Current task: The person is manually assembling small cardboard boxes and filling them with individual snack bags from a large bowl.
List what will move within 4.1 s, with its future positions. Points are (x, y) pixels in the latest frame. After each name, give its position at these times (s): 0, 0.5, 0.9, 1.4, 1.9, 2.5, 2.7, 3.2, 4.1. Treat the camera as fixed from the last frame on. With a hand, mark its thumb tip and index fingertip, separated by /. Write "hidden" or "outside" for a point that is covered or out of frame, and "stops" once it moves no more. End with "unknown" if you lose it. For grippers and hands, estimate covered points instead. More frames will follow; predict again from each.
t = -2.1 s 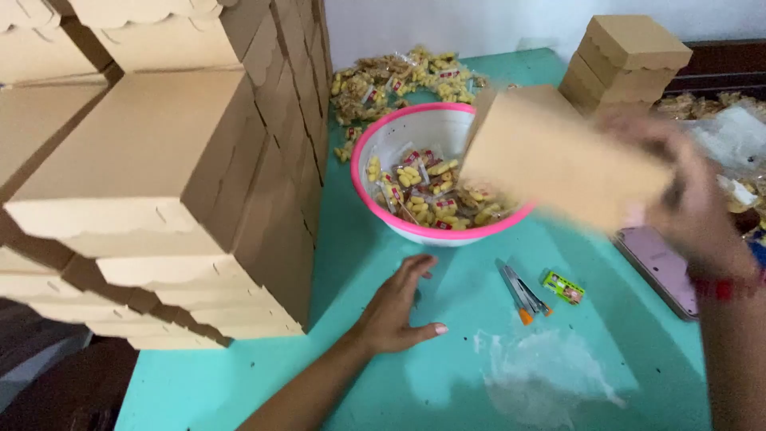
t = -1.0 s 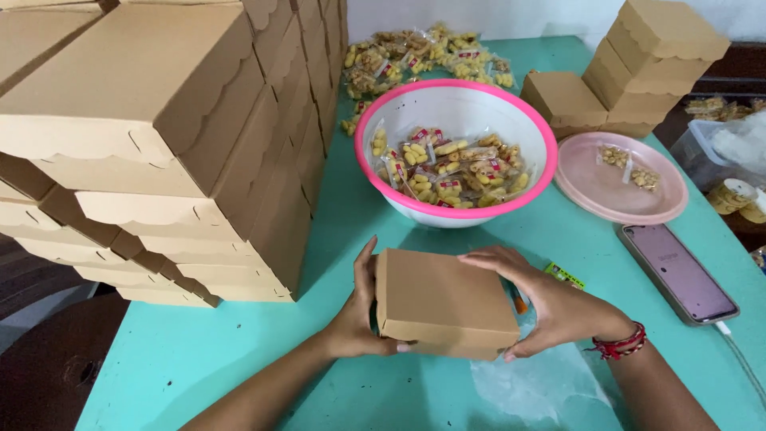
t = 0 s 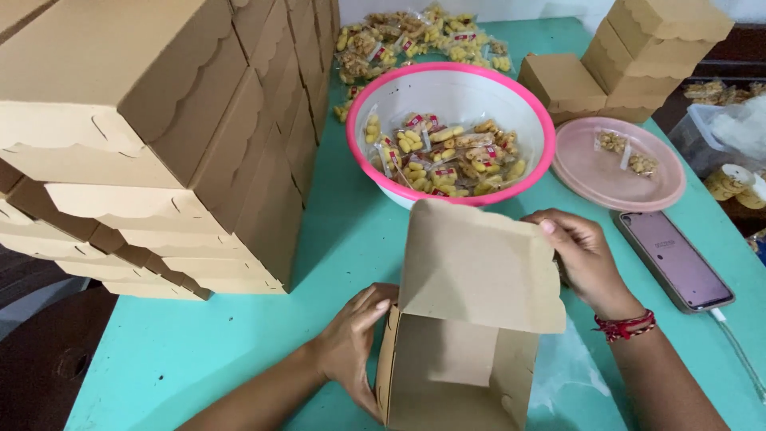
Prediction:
small brown cardboard box with scalloped lid: (467, 329) (462, 330) (457, 316) (452, 303) (449, 296) stops
left hand: (387, 419)/(387, 300) (402, 403)/(405, 278) (405, 387)/(399, 253) (405, 385)/(397, 253) (409, 368)/(390, 242) (409, 377)/(397, 245) (406, 378)/(401, 252) (404, 383)/(399, 253) (402, 375)/(402, 263)
right hand: (541, 222)/(522, 226) (506, 231)/(497, 248) (523, 220)/(496, 235) (531, 208)/(503, 221) (511, 229)/(498, 231) (499, 242)/(500, 258) (492, 248)/(500, 262) (493, 246)/(501, 261) (514, 340)/(521, 315)

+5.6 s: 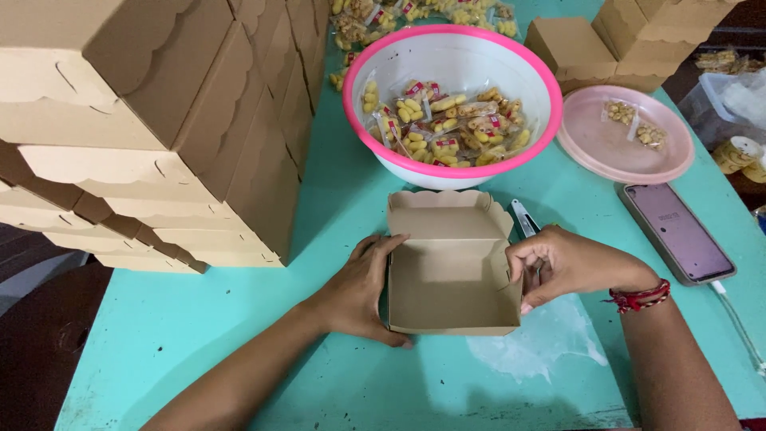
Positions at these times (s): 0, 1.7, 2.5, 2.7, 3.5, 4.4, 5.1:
clear bag of red-orange snacks: hidden hidden hidden hidden (447, 101) (463, 198) (458, 223)
left hand: (406, 350)/(405, 236) (401, 351)/(399, 232) (390, 349)/(385, 228) (394, 352)/(385, 228) (400, 354)/(384, 221) (463, 223)/(452, 204) (456, 249)/(439, 217)

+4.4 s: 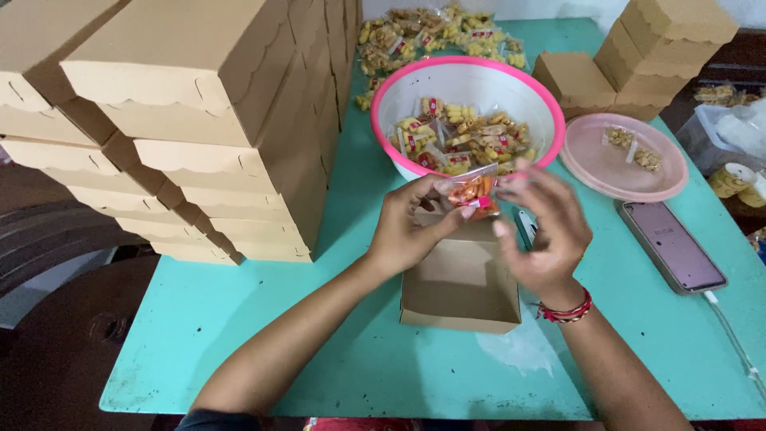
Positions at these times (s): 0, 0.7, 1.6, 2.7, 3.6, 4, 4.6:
clear bag of red-orange snacks: (473, 195) (467, 222) (469, 226) (472, 227) (466, 228) (468, 224) (472, 230)
left hand: (472, 217)/(463, 201) (465, 242)/(451, 215) (471, 246)/(464, 222) (467, 247)/(464, 220) (463, 240)/(456, 222) (466, 236)/(458, 217) (470, 245)/(465, 223)
right hand: (492, 216)/(508, 182) (485, 239)/(493, 227) (487, 228)/(488, 225) (474, 237)/(468, 222) (485, 233)/(481, 235) (479, 231)/(485, 235) (485, 239)/(491, 243)

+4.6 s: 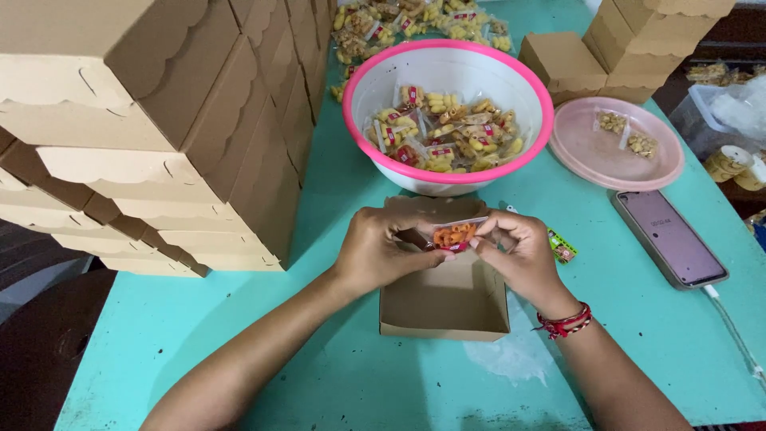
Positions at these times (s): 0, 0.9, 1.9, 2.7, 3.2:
clear bag of red-orange snacks: (455, 235) (449, 231) (414, 283) stops
left hand: (453, 254)/(446, 230) (453, 251)/(435, 228) (403, 358)/(362, 234) (402, 346)/(366, 238) (402, 346)/(370, 241)
right hand: (471, 243)/(477, 247) (445, 254)/(460, 203) (415, 299)/(412, 273) (427, 299)/(411, 277) (428, 299)/(413, 274)

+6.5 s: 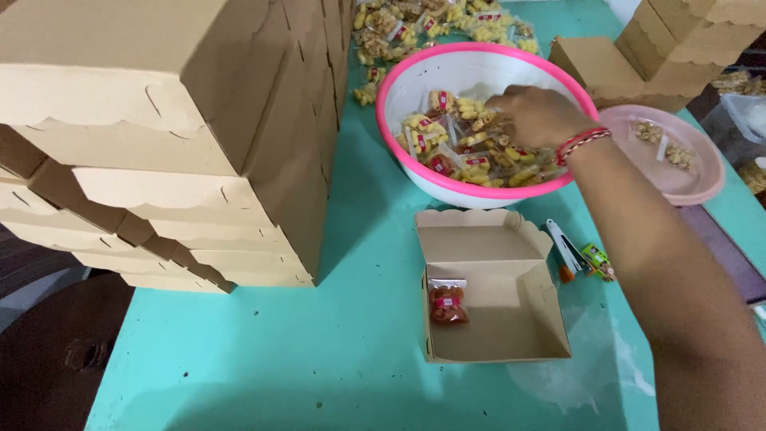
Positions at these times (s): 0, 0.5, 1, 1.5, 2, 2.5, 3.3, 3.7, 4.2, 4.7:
clear bag of yellow snacks with red label: (485, 119) (484, 111) (535, 207) (506, 291) (480, 285) (481, 285) (476, 286) (480, 290) stops
right hand: (507, 125)/(492, 111) (509, 113)/(499, 105) (561, 203)/(552, 195) (514, 299)/(507, 313) (478, 312)/(495, 265) (481, 303)/(492, 268) (481, 312)/(485, 275) (488, 313)/(487, 277) (488, 317)/(481, 278) (496, 298)/(492, 257)

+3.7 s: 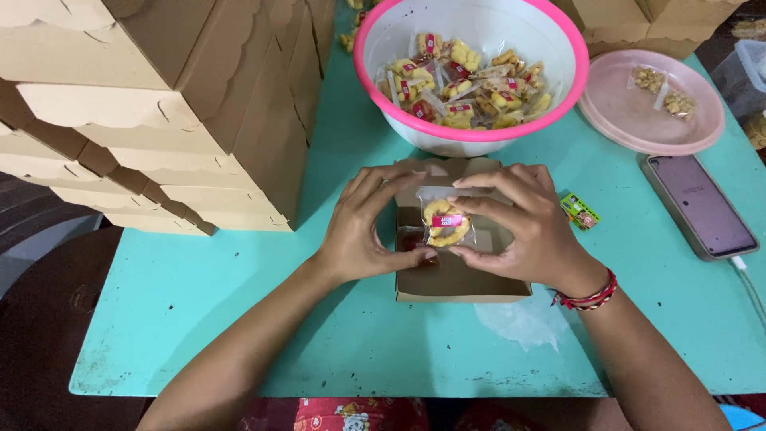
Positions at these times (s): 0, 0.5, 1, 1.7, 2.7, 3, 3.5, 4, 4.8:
clear bag of yellow snacks with red label: (445, 220) (443, 224) (446, 222) (448, 216) (440, 229) (439, 229) (442, 231) (434, 218) (444, 257)
left hand: (435, 248)/(427, 176) (430, 249)/(426, 190) (427, 245)/(433, 186) (429, 229)/(425, 224) (437, 239)/(426, 229) (436, 239)/(425, 228) (438, 240)/(429, 227) (432, 232)/(421, 229) (397, 202)/(385, 171)
right hand: (454, 245)/(453, 208) (455, 248)/(447, 208) (460, 228)/(458, 188) (477, 213)/(477, 207) (470, 225)/(468, 219) (466, 227)/(465, 218) (470, 225)/(466, 221) (435, 257)/(450, 200) (451, 284)/(445, 244)

